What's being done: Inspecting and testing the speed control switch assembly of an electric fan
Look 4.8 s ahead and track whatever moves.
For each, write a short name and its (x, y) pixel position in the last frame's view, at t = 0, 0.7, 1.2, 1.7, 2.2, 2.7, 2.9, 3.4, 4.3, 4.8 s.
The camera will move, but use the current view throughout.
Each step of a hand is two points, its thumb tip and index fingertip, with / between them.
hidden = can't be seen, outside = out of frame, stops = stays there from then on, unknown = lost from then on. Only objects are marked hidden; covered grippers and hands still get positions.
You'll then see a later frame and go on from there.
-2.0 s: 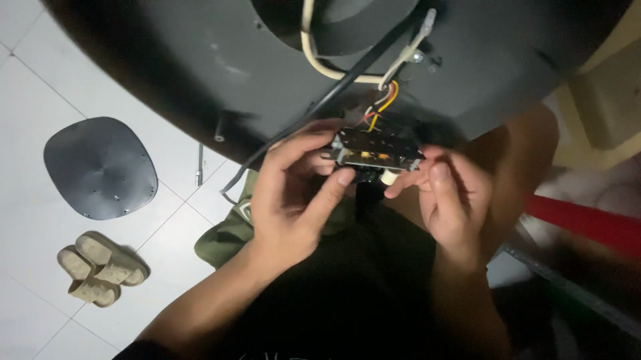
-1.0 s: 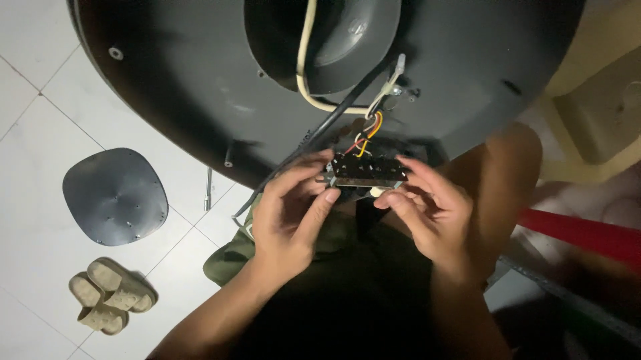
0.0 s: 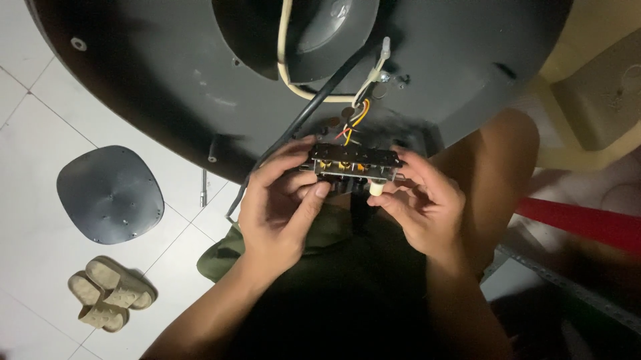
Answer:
push-button fan speed switch assembly: (355, 167) (353, 166) (353, 167) (353, 166) (352, 167) (348, 166) (343, 164) (336, 163) (344, 154) (352, 166)
left hand: (323, 192)/(304, 161) (320, 189)/(300, 159) (320, 188)/(301, 157) (320, 190)/(300, 158) (319, 188)/(300, 159) (316, 183)/(300, 154) (304, 174)/(299, 145) (347, 192)/(319, 129) (353, 195)/(331, 143) (361, 203)/(344, 153)
right hand: (375, 195)/(394, 153) (375, 198)/(391, 158) (374, 195)/(382, 167) (375, 195)/(379, 177) (401, 191)/(394, 170) (403, 188)/(395, 175) (394, 194)/(384, 174) (367, 199)/(363, 169) (359, 158)/(365, 138) (376, 159)/(379, 152)

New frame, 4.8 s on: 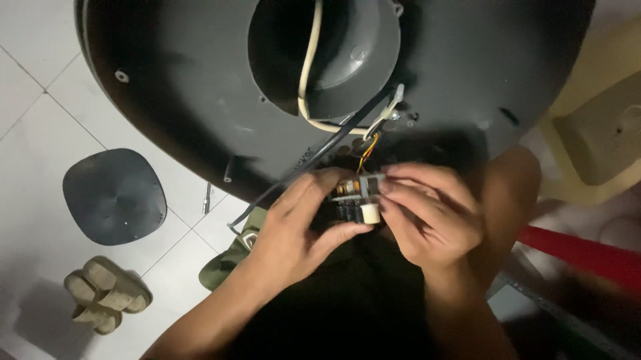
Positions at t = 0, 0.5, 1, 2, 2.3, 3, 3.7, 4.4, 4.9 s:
push-button fan speed switch assembly: (358, 195) (337, 175) (339, 174) (335, 184) (334, 185) (332, 189) (334, 189) (360, 195) (364, 193)
left hand: (364, 231)/(351, 181) (332, 203)/(338, 184) (333, 193)/(363, 181) (330, 217)/(349, 184) (334, 192)/(339, 173) (325, 182)/(339, 172) (315, 184)/(331, 163) (338, 220)/(330, 173) (329, 207)/(328, 173)
right hand: (381, 189)/(385, 183) (408, 195)/(403, 187) (370, 219)/(360, 211) (367, 209)/(366, 213) (366, 210)/(368, 219) (362, 213)/(367, 213) (356, 225)/(391, 195) (367, 212)/(389, 176) (369, 209)/(392, 172)

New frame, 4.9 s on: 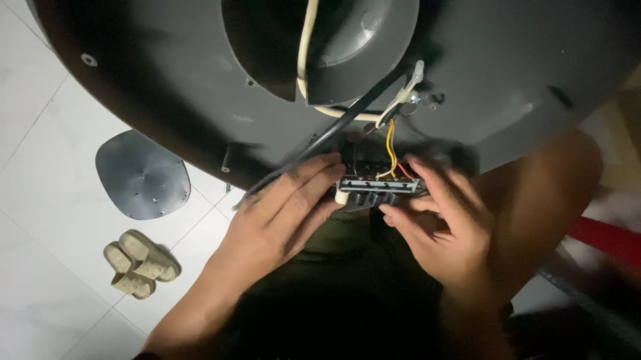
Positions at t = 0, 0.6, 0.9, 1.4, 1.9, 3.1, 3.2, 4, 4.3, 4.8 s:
push-button fan speed switch assembly: (379, 188) (378, 187) (377, 188) (377, 189) (377, 190) (369, 184) (367, 184) stops
left hand: (338, 203)/(336, 167) (342, 194)/(337, 166) (340, 201)/(336, 166) (344, 204)/(338, 171) (342, 203)/(337, 171) (365, 213)/(329, 182) (363, 213)/(327, 181) (360, 208)/(321, 175) (360, 208)/(319, 176) (354, 215)/(323, 180)
right hand: (385, 202)/(413, 163) (388, 202)/(417, 166) (382, 202)/(415, 166) (383, 203)/(415, 167) (385, 201)/(414, 170) (374, 205)/(404, 170) (374, 208)/(396, 173) (364, 200)/(395, 169) (364, 202)/(395, 172) (365, 206)/(400, 170)

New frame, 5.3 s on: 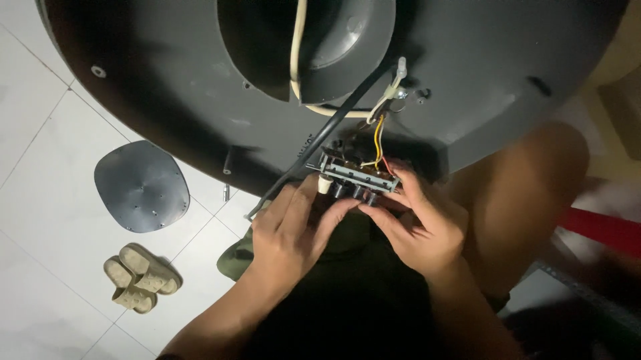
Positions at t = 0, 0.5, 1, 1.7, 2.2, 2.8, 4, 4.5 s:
push-button fan speed switch assembly: (359, 179) (359, 181) (357, 180) (362, 179) (364, 182) (370, 185) (373, 180) (373, 181)
left hand: (352, 203)/(317, 178) (352, 208)/(317, 178) (352, 209)/(316, 176) (330, 201)/(321, 172) (326, 184)/(331, 156) (340, 198)/(332, 164) (341, 194)/(337, 165) (341, 189)/(339, 164)
right hand: (359, 202)/(392, 166) (362, 194)/(389, 168) (365, 195)/(390, 168) (363, 199)/(389, 160) (375, 201)/(391, 166) (344, 200)/(403, 155) (350, 188)/(400, 154) (355, 190)/(399, 156)

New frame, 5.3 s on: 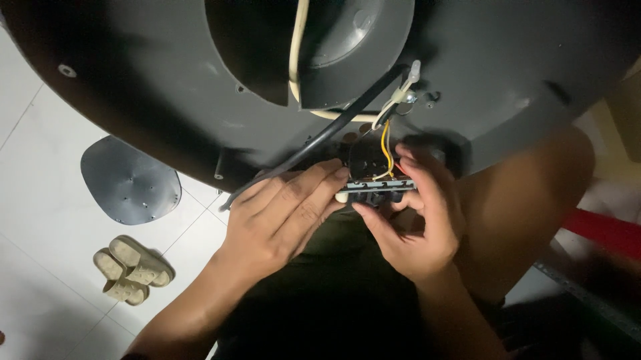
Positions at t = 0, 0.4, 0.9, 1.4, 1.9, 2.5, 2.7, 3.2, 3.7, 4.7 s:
left hand: (343, 196)/(340, 172) (343, 196)/(339, 170) (342, 199)/(338, 173) (340, 207)/(341, 171) (337, 202)/(332, 169) (336, 197)/(336, 172) (336, 199)/(334, 172) (336, 203)/(335, 173) (334, 204)/(336, 174) (340, 212)/(332, 170)
right hand: (356, 197)/(405, 162) (354, 198)/(403, 163) (362, 196)/(409, 160) (363, 198)/(409, 161) (356, 203)/(405, 166) (360, 203)/(407, 163) (360, 204)/(407, 164) (359, 205)/(403, 167) (360, 205)/(408, 160) (371, 206)/(402, 169)

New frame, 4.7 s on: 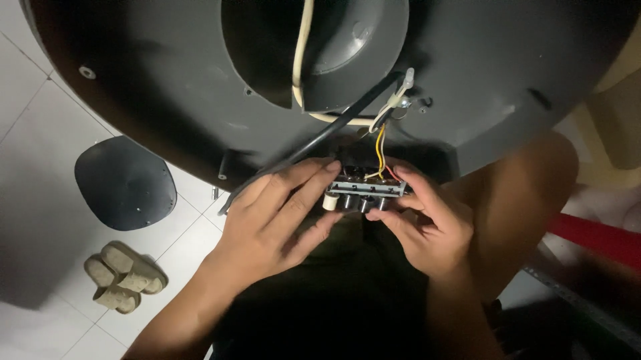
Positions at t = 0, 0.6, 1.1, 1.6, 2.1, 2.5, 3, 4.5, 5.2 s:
right hand: (368, 207)/(398, 171) (367, 206)/(395, 175) (365, 211)/(391, 176) (367, 203)/(393, 172) (367, 208)/(396, 172) (369, 207)/(399, 169) (368, 209)/(396, 171) (385, 211)/(408, 187) (386, 214)/(409, 190)

